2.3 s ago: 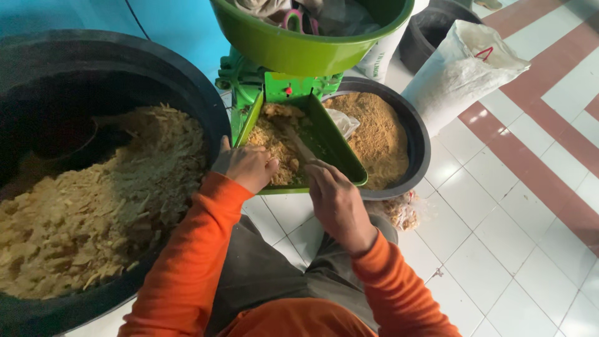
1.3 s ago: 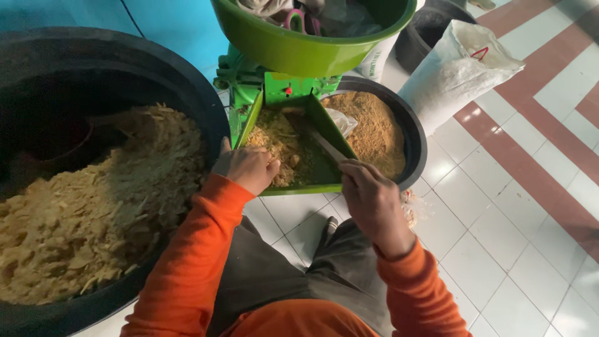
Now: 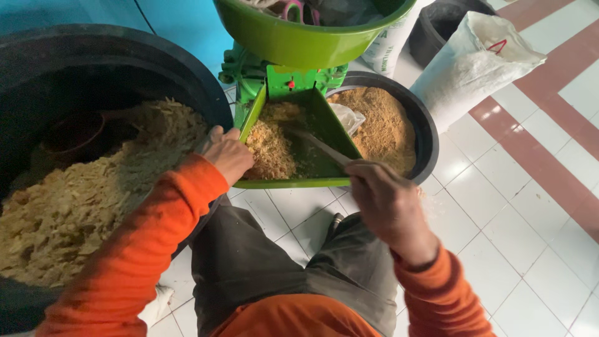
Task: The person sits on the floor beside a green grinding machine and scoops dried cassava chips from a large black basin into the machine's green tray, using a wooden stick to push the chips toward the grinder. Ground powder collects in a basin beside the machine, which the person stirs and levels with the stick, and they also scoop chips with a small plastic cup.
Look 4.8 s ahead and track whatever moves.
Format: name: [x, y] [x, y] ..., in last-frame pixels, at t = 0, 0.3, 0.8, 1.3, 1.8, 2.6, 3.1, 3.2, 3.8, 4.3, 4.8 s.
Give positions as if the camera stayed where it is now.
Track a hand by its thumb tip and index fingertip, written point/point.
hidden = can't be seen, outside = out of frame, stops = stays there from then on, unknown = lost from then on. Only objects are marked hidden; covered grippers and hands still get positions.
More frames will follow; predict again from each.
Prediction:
wooden spatula stick: [339, 157] [316, 151] [328, 142] [340, 150] [323, 158] [326, 137] [370, 152] [385, 159] [411, 162] [333, 154] [321, 148]
left hand: [239, 162]/[236, 170] [243, 157]/[244, 159] [266, 116]/[267, 114] [260, 125]/[257, 125] [272, 154]/[271, 142] [274, 165]/[276, 156] [287, 132]/[294, 127] [313, 160]/[324, 154] [297, 165]/[295, 165] [235, 178]/[246, 165] [251, 146]/[246, 149]
right hand: [348, 176]/[346, 166] [320, 170]/[319, 159] [336, 167]/[335, 153] [344, 176]/[343, 163] [331, 185]/[328, 168] [334, 162]/[330, 146] [418, 198]/[417, 180] [438, 204]/[437, 183] [485, 224]/[484, 203] [355, 180]/[352, 167] [334, 170]/[333, 159]

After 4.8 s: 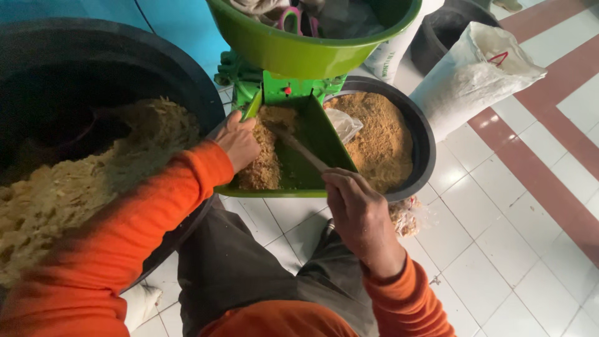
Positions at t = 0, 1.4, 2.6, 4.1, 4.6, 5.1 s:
wooden spatula stick: [314, 160] [317, 158] [288, 155] [316, 166] [352, 177] [359, 177]
left hand: [244, 151]/[240, 153] [249, 178]/[256, 169] [253, 173]/[252, 169] [244, 181]/[246, 175] [260, 185]/[273, 185] [279, 140]/[282, 134]
right hand: [326, 183]/[325, 172] [325, 177]/[323, 165] [291, 191]/[288, 176] [330, 197]/[326, 182] [379, 208]/[376, 192] [407, 212]/[407, 200]

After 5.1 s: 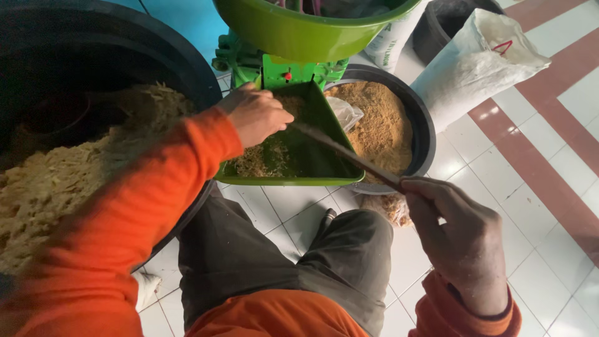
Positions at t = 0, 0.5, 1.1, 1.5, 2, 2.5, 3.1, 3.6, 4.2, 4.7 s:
wooden spatula stick: [363, 164] [348, 156] [144, 54] [73, 62] [73, 83] [71, 96] [81, 107] [104, 120] [320, 149] [336, 137]
left hand: [280, 127]/[282, 121] [274, 141]/[285, 113] [198, 77]/[203, 72] [142, 74]/[149, 71] [141, 88]/[150, 85] [138, 97]/[151, 95] [166, 107]/[173, 102] [183, 114]/[187, 108] [318, 152]/[316, 143] [265, 130]/[261, 132]
right hand: [412, 200]/[412, 187] [377, 178]/[375, 169] [310, 144]/[293, 174] [257, 163]/[239, 156] [264, 160]/[243, 154] [270, 157]/[253, 141] [290, 130]/[287, 122] [282, 124]/[281, 101] [334, 182]/[353, 153] [343, 157]/[353, 155]

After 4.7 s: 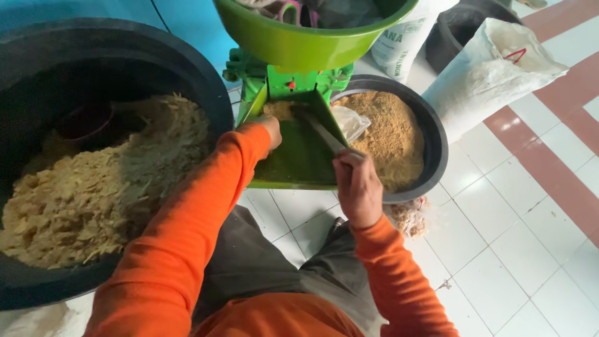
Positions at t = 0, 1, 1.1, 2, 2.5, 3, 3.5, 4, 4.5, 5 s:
wooden spatula stick: [332, 142] [315, 151] [310, 141] [289, 157] [305, 144] [329, 153] [311, 136] [310, 143] [321, 151] [297, 141]
left hand: [271, 137]/[268, 139] [264, 143]/[268, 129] [267, 146]/[272, 131] [249, 130]/[256, 114] [263, 144]/[268, 128] [271, 152]/[273, 145] [273, 154]/[276, 141] [274, 155]/[277, 142] [275, 158]/[276, 150] [276, 160]/[279, 146]
right hand: [339, 162]/[349, 159] [322, 167]/[328, 163] [316, 165]/[320, 159] [300, 177]/[301, 172] [310, 163]/[315, 157] [337, 167]/[340, 165] [314, 163]/[317, 156] [318, 163]/[321, 157] [324, 160]/[328, 156] [308, 164]/[309, 157]

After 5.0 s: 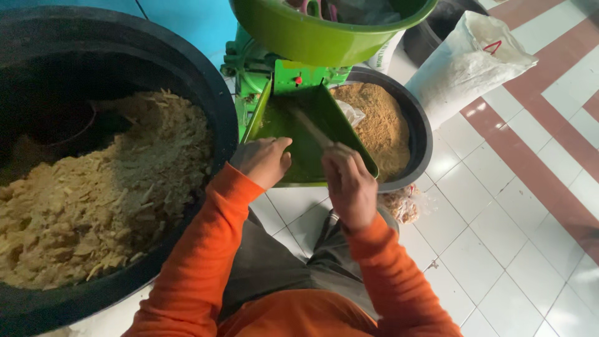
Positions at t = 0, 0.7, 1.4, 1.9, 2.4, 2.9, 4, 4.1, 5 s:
wooden spatula stick: [320, 138] [341, 147] [342, 147] [339, 146] [376, 162] [353, 130] [348, 151] [349, 152] [329, 153]
small dark red plastic cup: [64, 124] [64, 124] [64, 124] [64, 124] [64, 124] hidden [113, 108] [116, 106] [146, 96]
left hand: [287, 157]/[288, 143] [288, 157]/[286, 147] [288, 158]/[285, 149] [289, 158]/[286, 147] [284, 152]/[280, 156] [87, 88]/[78, 87] [104, 112]/[80, 108] [111, 106]/[77, 102] [162, 107]/[130, 77]
right hand: [331, 161]/[334, 154] [345, 161]/[350, 157] [352, 170]/[356, 164] [348, 166]/[352, 160] [412, 179]/[415, 176] [433, 171]/[429, 173] [403, 160]/[406, 165] [403, 160]/[405, 164] [391, 161]/[394, 165]

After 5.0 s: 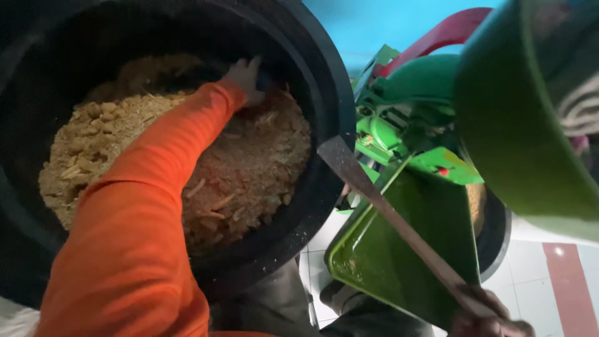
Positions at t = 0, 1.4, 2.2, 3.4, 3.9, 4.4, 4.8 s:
wooden spatula stick: [412, 239] [314, 142] [308, 133] [449, 252] [520, 320] outside outside
small dark red plastic cup: [264, 82] [249, 93] [246, 98] [253, 117] [426, 237] [502, 297] outside
left hand: [270, 96]/[257, 53] [265, 80]/[251, 62] [251, 73]/[243, 67] [225, 58]/[250, 90] [451, 145]/[442, 157] [479, 226]/[462, 161] [467, 266]/[507, 224]
right hand: [484, 301]/[483, 306] [315, 160]/[306, 141] [318, 143]/[317, 147] [466, 320]/[479, 291] outside outside outside

